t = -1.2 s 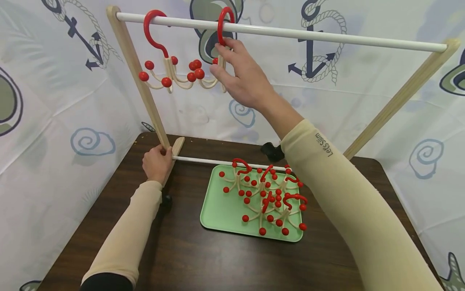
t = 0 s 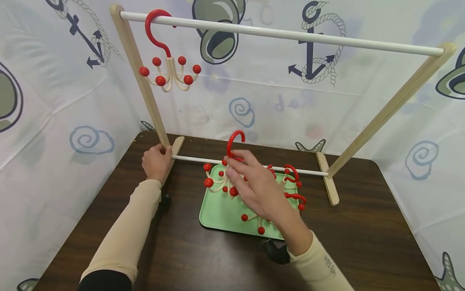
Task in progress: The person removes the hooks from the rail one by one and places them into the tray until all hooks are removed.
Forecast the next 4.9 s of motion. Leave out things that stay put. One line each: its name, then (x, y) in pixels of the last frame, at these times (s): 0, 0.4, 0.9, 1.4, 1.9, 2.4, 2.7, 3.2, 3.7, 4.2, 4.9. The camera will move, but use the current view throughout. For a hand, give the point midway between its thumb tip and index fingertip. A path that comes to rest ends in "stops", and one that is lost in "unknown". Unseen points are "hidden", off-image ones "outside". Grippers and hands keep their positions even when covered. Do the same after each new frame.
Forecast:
red and cream multi-prong hook: (228, 168) (224, 183) (221, 188) stops
right hand: (219, 165) (216, 182) (211, 187) (210, 192) (210, 196) (209, 200) (210, 201) (207, 196) (186, 137) (163, 75) (154, 66)

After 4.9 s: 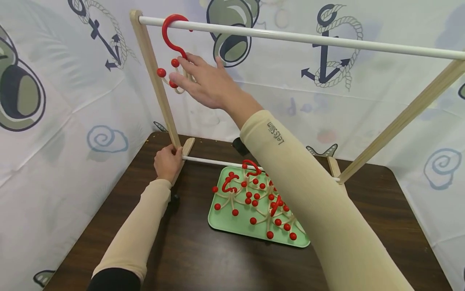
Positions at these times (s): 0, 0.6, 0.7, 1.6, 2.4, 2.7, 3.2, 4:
red and cream multi-prong hook: (186, 65) (187, 54) (187, 51) (221, 151) (230, 215) (232, 215) (230, 212) (230, 210)
right hand: (170, 69) (172, 58) (172, 56) (210, 157) (220, 226) (221, 226) (219, 224) (241, 230)

